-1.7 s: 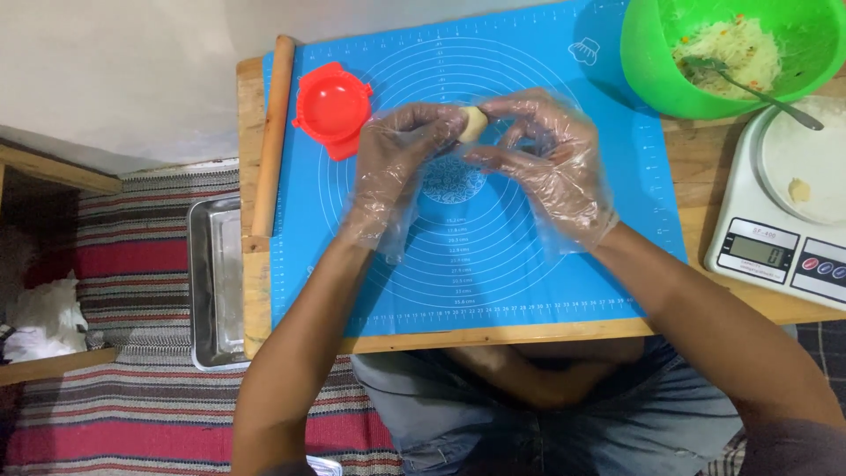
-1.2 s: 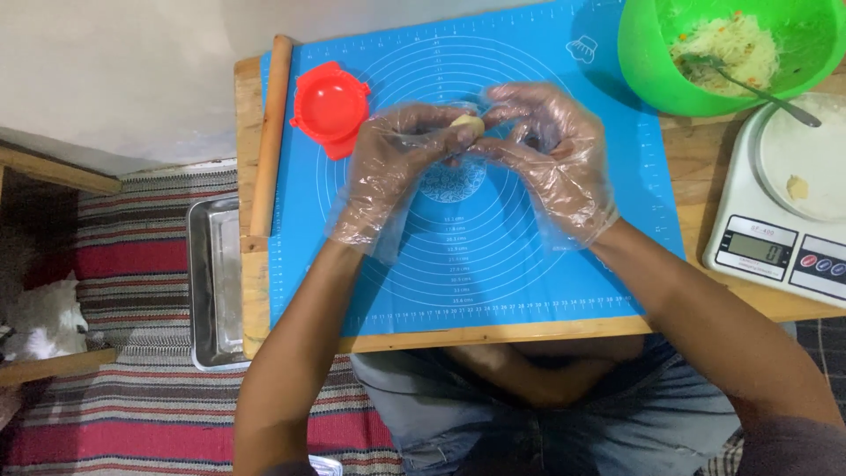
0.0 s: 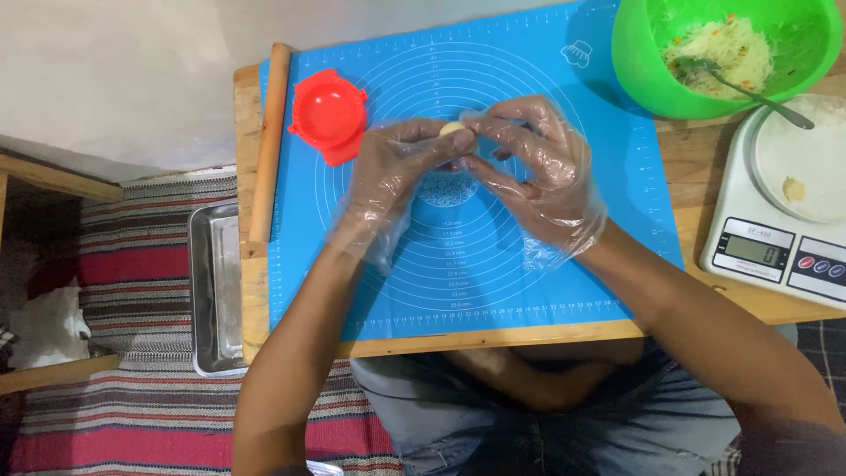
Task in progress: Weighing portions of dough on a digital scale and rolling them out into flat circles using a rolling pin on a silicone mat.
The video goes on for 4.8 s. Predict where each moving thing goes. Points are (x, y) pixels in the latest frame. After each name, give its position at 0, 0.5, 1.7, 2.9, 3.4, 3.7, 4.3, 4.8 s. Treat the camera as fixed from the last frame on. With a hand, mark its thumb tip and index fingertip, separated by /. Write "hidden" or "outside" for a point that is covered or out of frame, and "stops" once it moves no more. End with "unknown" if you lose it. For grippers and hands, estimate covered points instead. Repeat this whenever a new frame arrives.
pale dough piece: (453, 131) (475, 136) (466, 144) (449, 171) (443, 170) stops
wooden rolling pin: (270, 143) (270, 143) (270, 143) (270, 143) (270, 143) (252, 150) (316, 168) (443, 158)
left hand: (466, 145)/(463, 134) (461, 137)/(460, 129) (475, 137)/(464, 125) (289, 82)/(167, 27) (279, 155)/(219, 116) (264, 158)/(238, 155) (310, 186)/(309, 181) (426, 171)/(422, 158)
right hand: (461, 158)/(465, 118) (463, 152)/(476, 114) (460, 152)/(472, 107) (449, 190)/(442, 163) (463, 224)/(496, 40) (443, 182)/(475, 34) (481, 192)/(527, 91) (472, 162)/(488, 143)

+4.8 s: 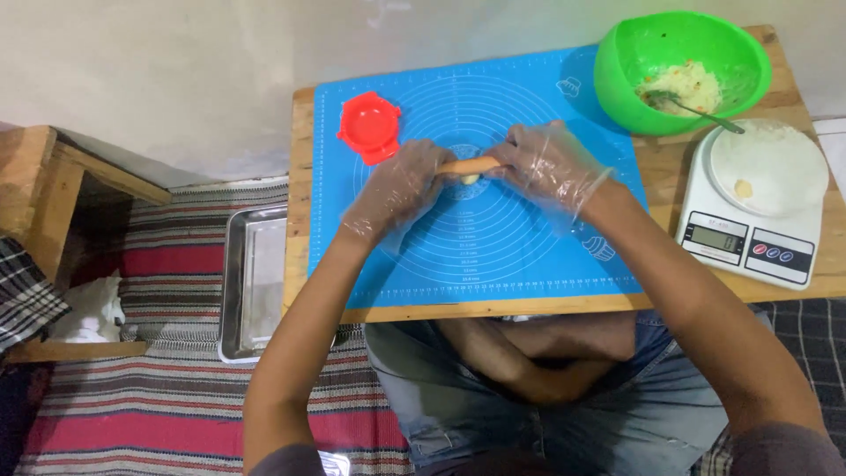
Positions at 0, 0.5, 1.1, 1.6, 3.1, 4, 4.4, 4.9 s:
pale dough piece: (469, 177) (469, 177) (469, 177) (469, 177) (462, 137) (465, 186) (467, 188) (470, 190)
wooden rolling pin: (465, 167) (469, 169) (471, 172) (468, 187) (453, 137) (459, 179) (462, 201) (464, 198)
left hand: (451, 175)/(448, 165) (459, 155)/(437, 161) (456, 166)/(436, 169) (450, 192)/(434, 187) (451, 121)/(437, 92) (455, 165)/(449, 132) (462, 190)/(443, 154) (460, 183)/(442, 145)
right hand: (488, 172)/(502, 159) (490, 169)/(479, 156) (489, 170)/(486, 166) (502, 188)/(490, 184) (476, 82)/(487, 66) (474, 154)/(479, 121) (483, 186)/(486, 145) (478, 181)/(486, 139)

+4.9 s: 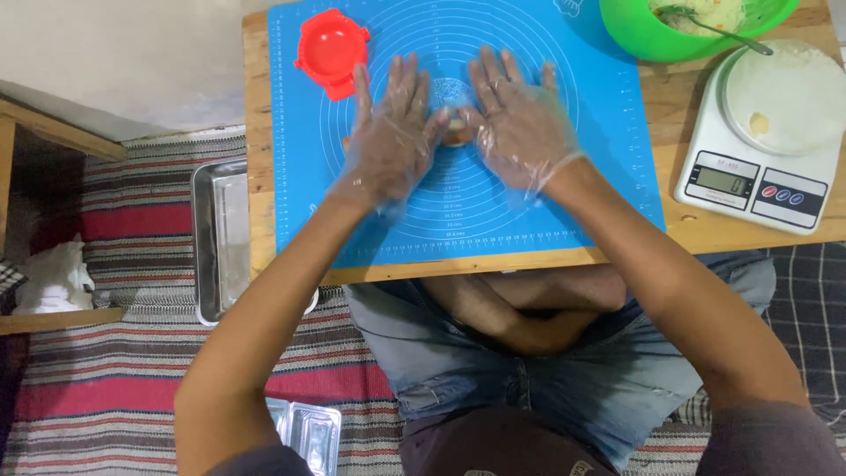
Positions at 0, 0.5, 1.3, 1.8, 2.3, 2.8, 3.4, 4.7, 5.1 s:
pale dough piece: (456, 126) (447, 85) (456, 103) (461, 112) (445, 100) (449, 121) stops
wooden rolling pin: (449, 135) (437, 87) (455, 113) (474, 118) (483, 142) (495, 91) (459, 115) (457, 143) (458, 142)
left hand: (444, 118)/(423, 72) (428, 64)/(436, 23) (450, 98)/(446, 65) (453, 129)/(454, 113) (424, 82)/(428, 85) (416, 111)/(420, 114) (437, 90)/(430, 74) (451, 149)/(436, 98) (445, 138)/(429, 95)
right hand: (465, 113)/(474, 64) (457, 32)/(468, 15) (463, 87)/(467, 37) (486, 130)/(482, 111) (544, 130)/(538, 109) (540, 122)/(547, 88) (484, 116)/(491, 106) (515, 155)/(476, 135) (501, 141)/(483, 129)

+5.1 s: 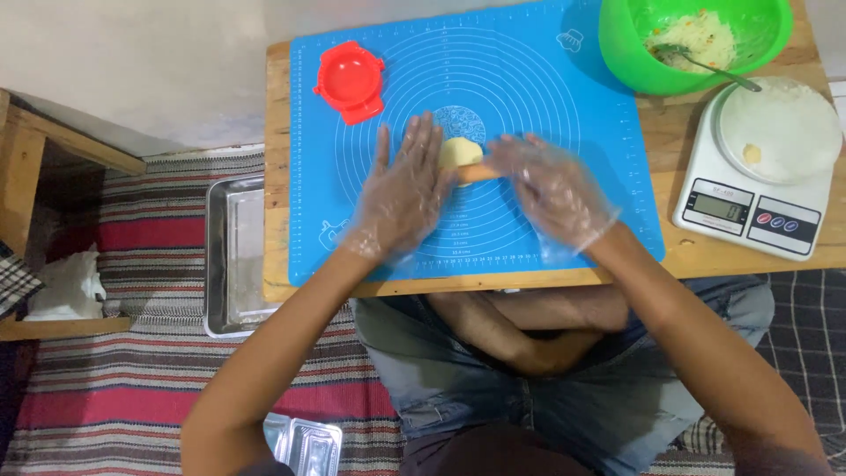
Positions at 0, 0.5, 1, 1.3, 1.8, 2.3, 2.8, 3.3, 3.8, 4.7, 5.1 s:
pale dough piece: (460, 159) (460, 159) (460, 159) (460, 159) (465, 169) (460, 161) (460, 154) (463, 159) (476, 136) (465, 154) (465, 154)
wooden rolling pin: (467, 173) (453, 137) (447, 119) (448, 132) (463, 163) (464, 165) (480, 151) (488, 172) (514, 202) (468, 150) (470, 148)
left hand: (455, 171)/(439, 128) (445, 98)/(420, 52) (425, 85)/(432, 56) (444, 101)/(422, 58) (457, 158)/(437, 114) (472, 172)/(450, 121) (466, 154)/(463, 144) (455, 136)/(457, 140) (465, 116)/(459, 114) (449, 123)/(439, 109) (456, 148)/(449, 103)
right hand: (509, 173)/(491, 162) (463, 89)/(477, 49) (455, 55)/(466, 26) (454, 88)/(467, 52) (473, 147)/(485, 110) (474, 137)/(481, 103) (490, 119)/(482, 110) (502, 172)/(503, 154) (587, 201)/(578, 177) (490, 150)/(507, 135) (499, 145)/(484, 116)

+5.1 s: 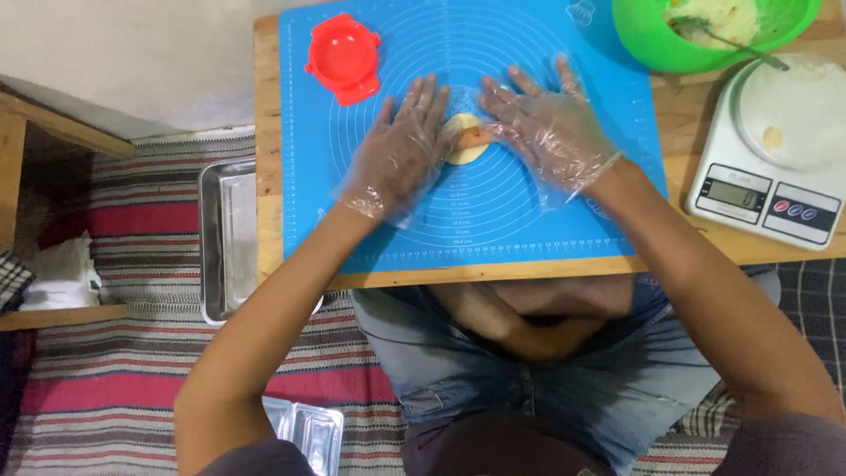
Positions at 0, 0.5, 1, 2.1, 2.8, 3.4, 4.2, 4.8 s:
pale dough piece: (464, 139) (464, 139) (464, 139) (464, 139) (464, 139) (458, 144) (472, 118) (458, 134)
wooden rolling pin: (467, 136) (470, 159) (471, 170) (447, 93) (453, 124) (476, 130) (582, 162) (496, 108)
left hand: (451, 137)/(443, 88) (460, 174)/(455, 119) (454, 187)/(453, 138) (422, 39)/(423, 24) (444, 110)/(421, 65) (461, 120)/(454, 113) (464, 90)/(467, 97) (407, 137)/(398, 180)
right hand: (497, 133)/(481, 103) (516, 168)/(484, 142) (531, 193)/(486, 161) (460, 18)/(475, 28) (460, 107)/(471, 62) (487, 141)/(479, 111) (655, 170)/(662, 137) (543, 119)/(540, 101)

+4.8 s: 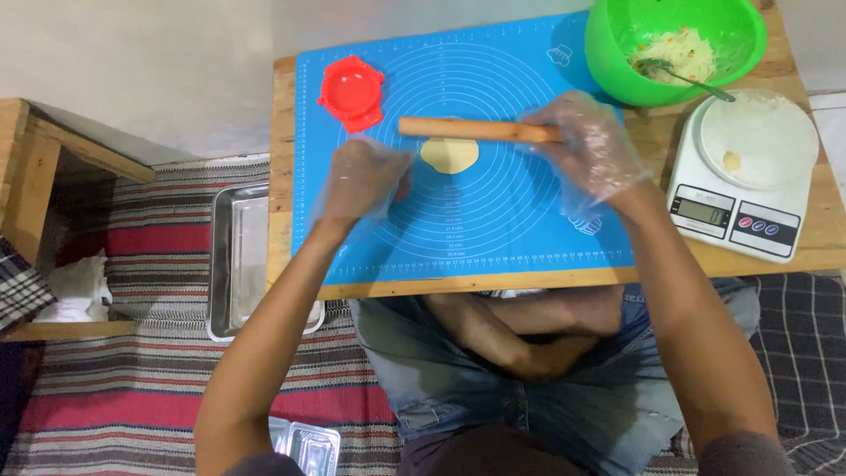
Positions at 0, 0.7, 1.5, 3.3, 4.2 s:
wooden rolling pin: (489, 131) (461, 144) (469, 168) (446, 123) (452, 155)
left hand: (409, 155)/(400, 193) (437, 128)/(443, 114) (457, 169)/(462, 128) (437, 78)/(429, 64) (444, 153)/(434, 110)
right hand: (531, 141)/(527, 125) (493, 152)/(477, 132) (509, 178)/(487, 155) (464, 75)/(474, 69) (466, 145)/(477, 112)

